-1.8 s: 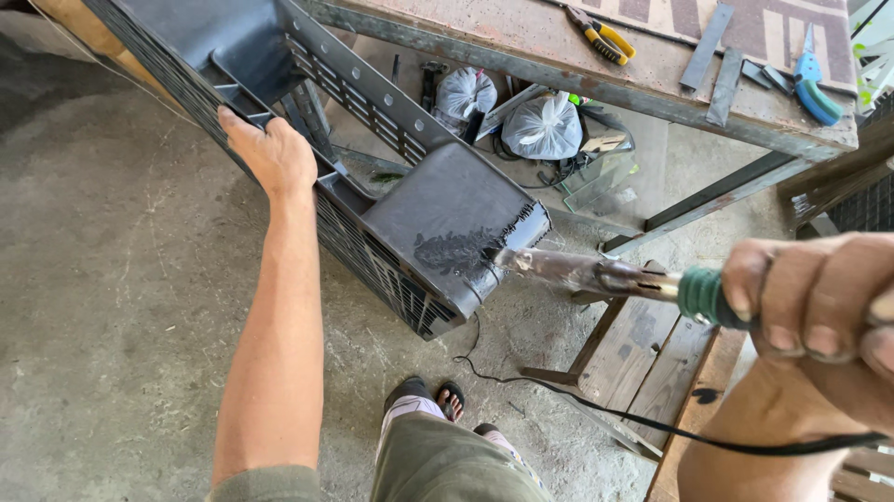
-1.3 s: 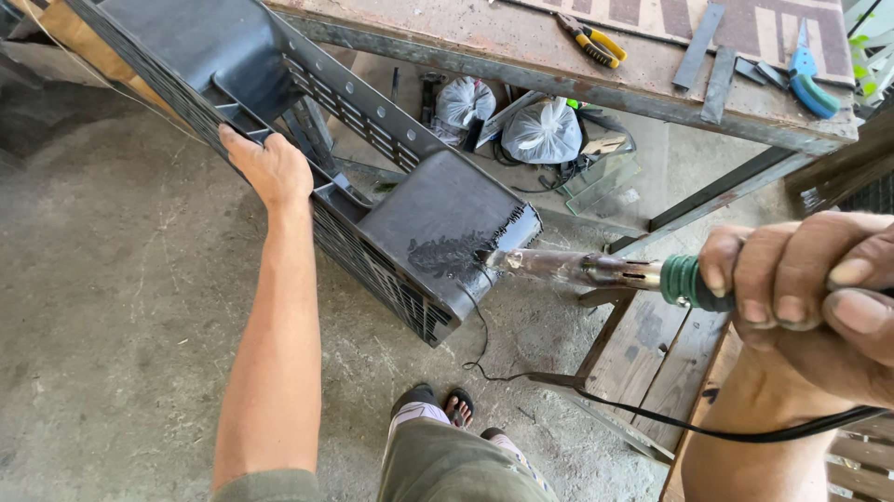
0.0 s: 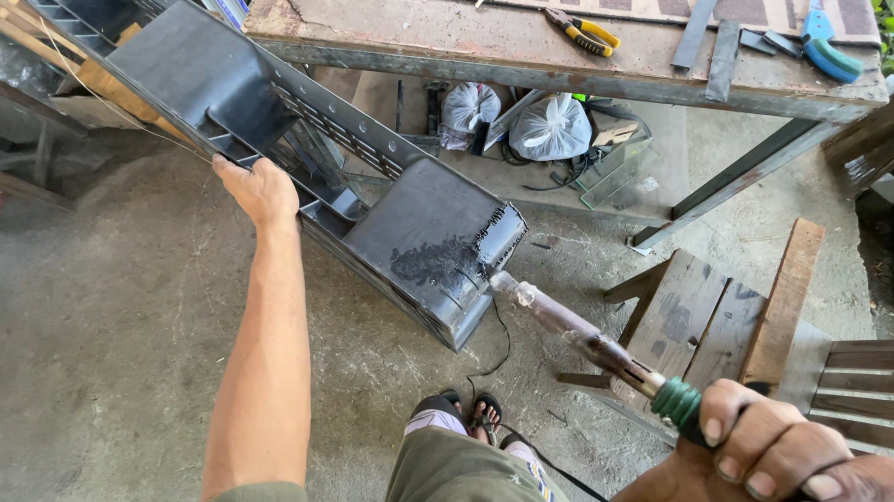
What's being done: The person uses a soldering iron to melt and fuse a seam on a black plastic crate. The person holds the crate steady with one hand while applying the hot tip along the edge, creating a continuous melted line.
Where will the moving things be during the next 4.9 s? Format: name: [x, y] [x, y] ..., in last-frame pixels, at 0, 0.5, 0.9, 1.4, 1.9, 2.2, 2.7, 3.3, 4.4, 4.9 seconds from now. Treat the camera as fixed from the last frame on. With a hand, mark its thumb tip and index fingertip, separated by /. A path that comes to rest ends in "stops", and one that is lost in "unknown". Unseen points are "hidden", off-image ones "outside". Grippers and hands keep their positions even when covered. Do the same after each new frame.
soldering iron with green and black handle: [636, 374] [633, 360] [633, 359] [637, 357] [642, 359] [640, 359] [631, 368] [606, 380] [538, 427] [517, 401]
right hand: [844, 491]/[819, 479] [823, 465]/[816, 457] [830, 457]/[810, 452] [828, 459]/[807, 457] [826, 442]/[803, 458] [830, 437]/[802, 453] [800, 459]/[792, 473] [786, 492]/[757, 494] outside/[579, 501] [508, 485]/[536, 434]

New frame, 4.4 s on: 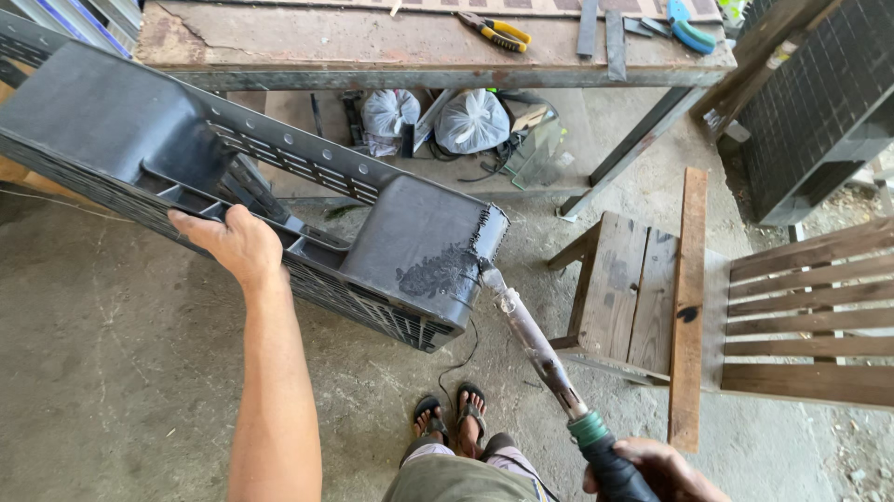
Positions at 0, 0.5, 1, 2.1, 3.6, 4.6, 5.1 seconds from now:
black plastic crate: [286, 230] [288, 229] [292, 222] [276, 226] [309, 225] [305, 230] [302, 231]
soldering iron with green and black handle: [566, 396] [540, 378] [530, 336] [552, 357] [590, 314] [616, 329] [623, 326]
left hand: [235, 216]/[175, 213] [235, 212]/[176, 207] [228, 209]/[173, 202] [208, 210]/[156, 202] [246, 206]/[198, 207] [231, 206]/[179, 203] [229, 209]/[176, 207]
right hand: [667, 461]/[618, 450] [553, 455]/[564, 403] [533, 373]/[555, 349] [577, 398]/[569, 362] [593, 319]/[580, 285] [654, 371]/[639, 316] [673, 367]/[654, 315]

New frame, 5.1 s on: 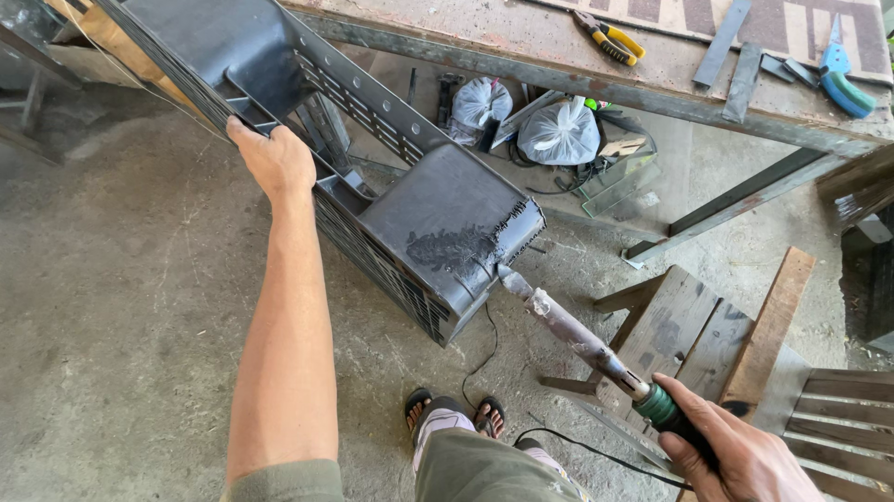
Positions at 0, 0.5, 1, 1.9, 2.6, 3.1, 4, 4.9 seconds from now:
right hand: [663, 441]/[663, 377] [664, 434]/[665, 376] [656, 437]/[660, 379] [653, 435]/[655, 379] [651, 436]/[653, 382] [647, 436]/[650, 384] stops

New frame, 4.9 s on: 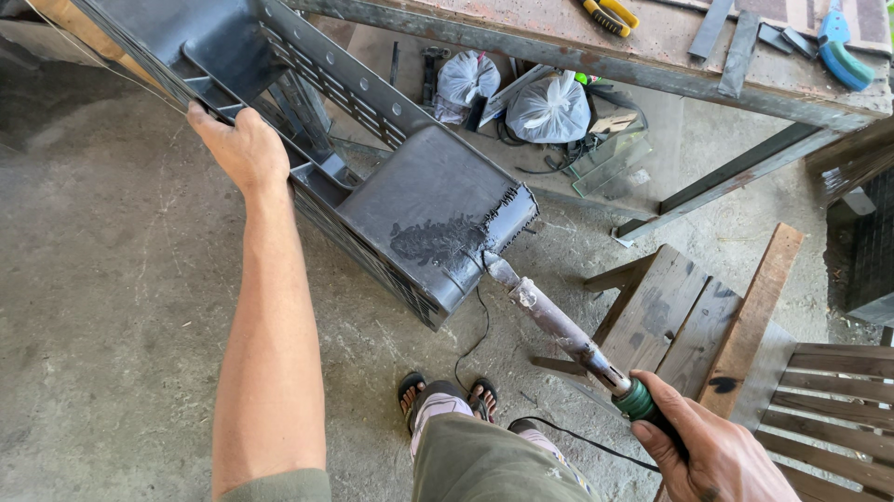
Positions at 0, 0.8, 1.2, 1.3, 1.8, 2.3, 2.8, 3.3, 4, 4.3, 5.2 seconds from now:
soldering iron with green and black handle: [606, 372] [608, 373] [608, 373] [608, 373] [607, 373] [608, 373] [608, 372] [605, 372] [620, 383] [614, 377] [617, 393]
right hand: [635, 426]/[637, 373] [637, 428]/[639, 375] [639, 427]/[640, 376] [638, 427]/[640, 376] [637, 427]/[639, 378] [635, 428]/[639, 375] [635, 427]/[639, 374] [629, 422]/[635, 369] [651, 440]/[657, 383] [645, 435]/[650, 377] [643, 454]/[650, 398]

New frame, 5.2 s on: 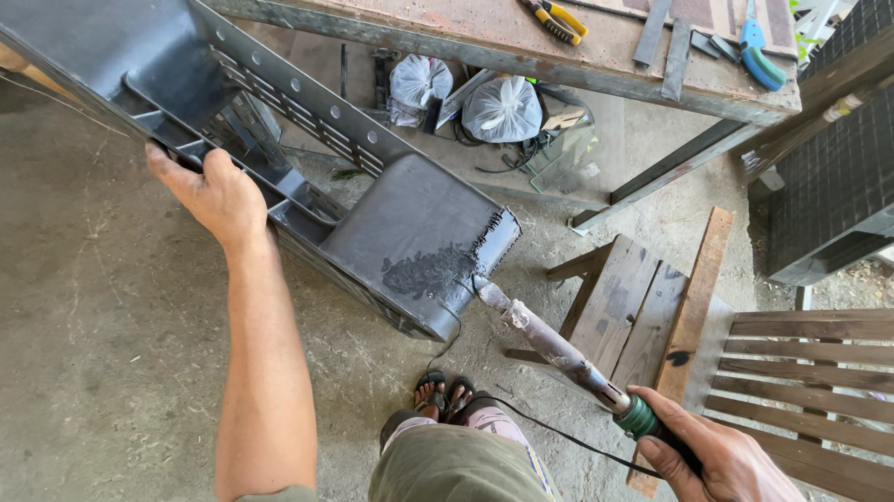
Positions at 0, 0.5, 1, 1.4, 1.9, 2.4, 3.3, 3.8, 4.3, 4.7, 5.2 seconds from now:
soldering iron with green and black handle: [606, 392] [601, 391] [599, 388] [612, 379] [612, 384] [602, 392] [566, 403] [546, 407] [541, 399] [541, 403] [535, 414]
right hand: [636, 447]/[636, 393] [632, 445]/[630, 390] [634, 441]/[629, 392] [645, 433]/[639, 376] [642, 440]/[641, 386] [625, 441]/[634, 385] [594, 447]/[582, 407] [573, 453]/[555, 418] [566, 442]/[544, 410] [564, 445]/[541, 414] [558, 457]/[540, 421]

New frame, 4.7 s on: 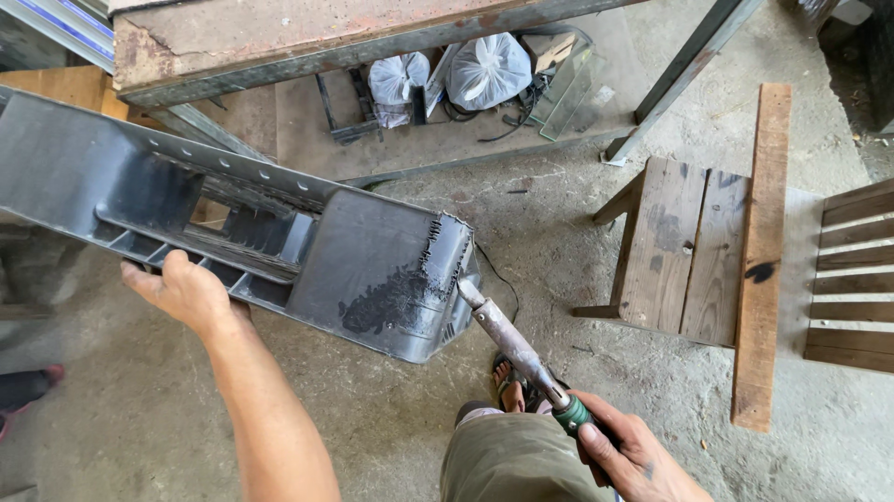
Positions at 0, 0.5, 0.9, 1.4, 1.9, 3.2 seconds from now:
black plastic crate: [253, 240] [252, 242] [249, 245] [258, 247] [249, 250] [235, 265]
soldering iron with green and black handle: [550, 388] [556, 396] [548, 399] [549, 395] [570, 390] [620, 310]
left hand: [183, 255]/[124, 256] [186, 259]/[126, 258] [182, 263]/[121, 265] [191, 262]/[128, 252] [162, 248]/[142, 237] outside/[717, 445]
right hand: [578, 429]/[556, 397] [585, 438]/[565, 401] [574, 441]/[557, 398] [577, 437]/[555, 407] [588, 445]/[585, 401] [657, 415]/[661, 331]

